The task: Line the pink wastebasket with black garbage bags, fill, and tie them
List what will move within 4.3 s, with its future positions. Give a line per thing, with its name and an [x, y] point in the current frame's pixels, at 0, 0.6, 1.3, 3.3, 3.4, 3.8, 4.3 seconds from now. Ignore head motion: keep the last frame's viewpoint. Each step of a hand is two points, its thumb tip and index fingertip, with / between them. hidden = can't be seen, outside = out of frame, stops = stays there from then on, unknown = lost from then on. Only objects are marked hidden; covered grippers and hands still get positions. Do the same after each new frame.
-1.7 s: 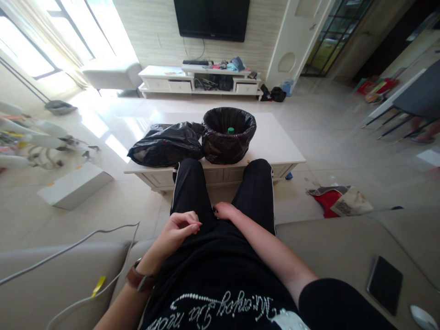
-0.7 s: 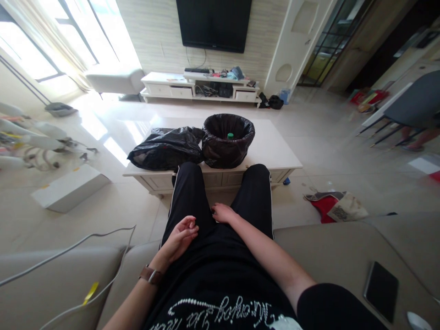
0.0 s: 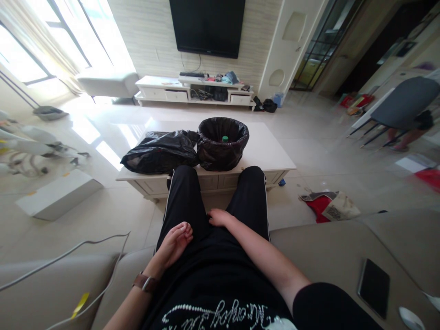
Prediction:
pink plastic wastebasket: [221, 152] [221, 152] [221, 152] [213, 153] [212, 160] [209, 166] [208, 166]
black garbage bag with red drawstring: [223, 144] [223, 144] [223, 144] [216, 152] [214, 160] [211, 168] [209, 170]
left hand: [188, 227]/[185, 231] [188, 227]/[188, 228] [188, 231]/[182, 238] [178, 221]/[183, 217] [178, 221]/[183, 217] [180, 222]/[184, 218] [202, 199]/[202, 197]
right hand: [210, 222]/[208, 220] [210, 222]/[207, 220] [210, 222]/[208, 220] [235, 168]/[237, 167] [235, 174]/[237, 173] [231, 187]/[232, 184] [239, 195]/[238, 195]

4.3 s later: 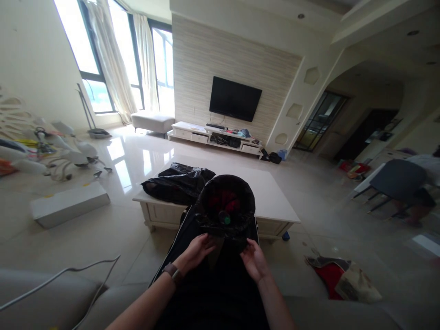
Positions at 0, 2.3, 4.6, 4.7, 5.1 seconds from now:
pink plastic wastebasket: [225, 204] [227, 210] [227, 195] stops
black garbage bag with red drawstring: [225, 208] [231, 206] hidden [232, 214] [232, 219]
left hand: [210, 236]/[211, 234] [203, 209]/[206, 201] unknown
right hand: [246, 239]/[245, 238] [260, 209]/[257, 209] unknown

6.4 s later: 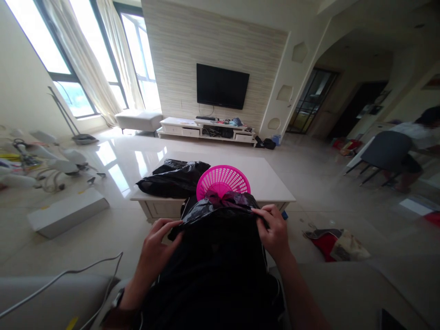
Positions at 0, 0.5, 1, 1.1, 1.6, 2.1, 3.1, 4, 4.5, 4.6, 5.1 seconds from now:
black garbage bag with red drawstring: [219, 214] [217, 216] [218, 218] [218, 217] [216, 218] [221, 221] [213, 223] stops
left hand: [182, 231]/[183, 223] [178, 230]/[178, 225] [184, 233]/[178, 219] [183, 239]/[177, 221] [182, 238]/[175, 219] [204, 252]/[201, 245] unknown
right hand: [260, 215]/[251, 210] [260, 218]/[253, 220] [266, 216]/[265, 218] [263, 217]/[263, 220] [245, 240]/[238, 236] [258, 220]/[252, 220] [253, 230]/[248, 232] [250, 236]/[246, 237] [251, 237]/[247, 239] [251, 238]/[247, 239] [247, 239]/[235, 240]

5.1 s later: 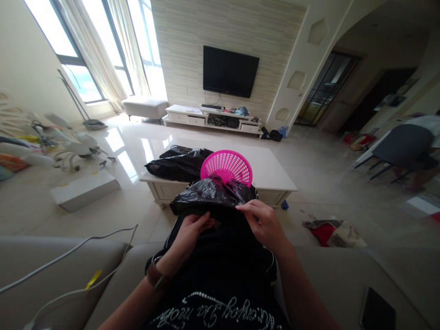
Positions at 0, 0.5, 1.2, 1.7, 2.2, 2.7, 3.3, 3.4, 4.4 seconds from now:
black garbage bag with red drawstring: [213, 197] [213, 197] [213, 198] [213, 198] [213, 198] [211, 202] [210, 208] [210, 208] [213, 211]
left hand: [212, 212]/[211, 218] [211, 216]/[208, 215] [203, 209]/[198, 213] [201, 214]/[197, 213] [203, 215]/[198, 211] [204, 222]/[200, 216] [204, 218]/[198, 219] [204, 218]/[198, 220] [202, 221]/[193, 217]
right hand: [246, 210]/[235, 210] [244, 213]/[233, 214] [245, 214]/[234, 215] [244, 214]/[235, 213] [244, 214]/[236, 214] [246, 218]/[236, 218] [242, 225]/[234, 226] stops

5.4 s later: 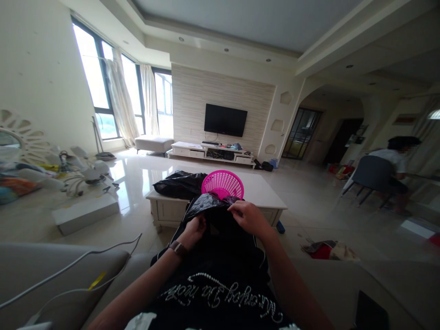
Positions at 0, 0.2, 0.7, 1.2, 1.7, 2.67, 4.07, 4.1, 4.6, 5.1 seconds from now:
black garbage bag with red drawstring: [214, 208] [214, 208] [213, 209] [215, 207] [220, 205] [220, 172] stops
left hand: [208, 210]/[201, 215] [207, 211]/[201, 215] [206, 212]/[200, 216] [207, 208]/[201, 211] [217, 212]/[214, 211] [214, 164]/[209, 165] [204, 165]/[198, 167] [205, 166]/[199, 168] [206, 166]/[208, 165] [200, 170]/[201, 172]
right hand: [233, 212]/[227, 213] [233, 212]/[227, 212] [234, 212]/[228, 212] [234, 210]/[228, 210] [237, 205]/[233, 197] [233, 162]/[227, 160] [242, 126]/[244, 126] [242, 125]/[244, 125] [234, 132]/[232, 122] [246, 123]/[245, 118]

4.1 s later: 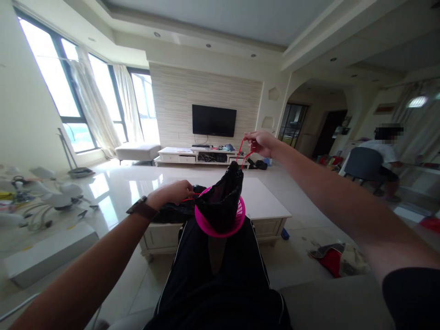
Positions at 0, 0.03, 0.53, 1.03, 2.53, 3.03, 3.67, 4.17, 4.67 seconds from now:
left hand: [196, 196]/[188, 200] [198, 196]/[189, 201] [198, 197]/[201, 195] [191, 202]/[193, 203] [204, 192]/[202, 195] [206, 192]/[204, 195] [208, 194]/[207, 196] [209, 181]/[211, 180] [223, 150]/[220, 139]
right hand: [241, 138]/[244, 140] [241, 137]/[244, 138] [232, 148]/[228, 134] [246, 134]/[243, 127] [236, 140]/[240, 139] [242, 172]/[244, 169] [227, 166]/[241, 172] [235, 135]/[235, 146] [223, 162]/[216, 149]

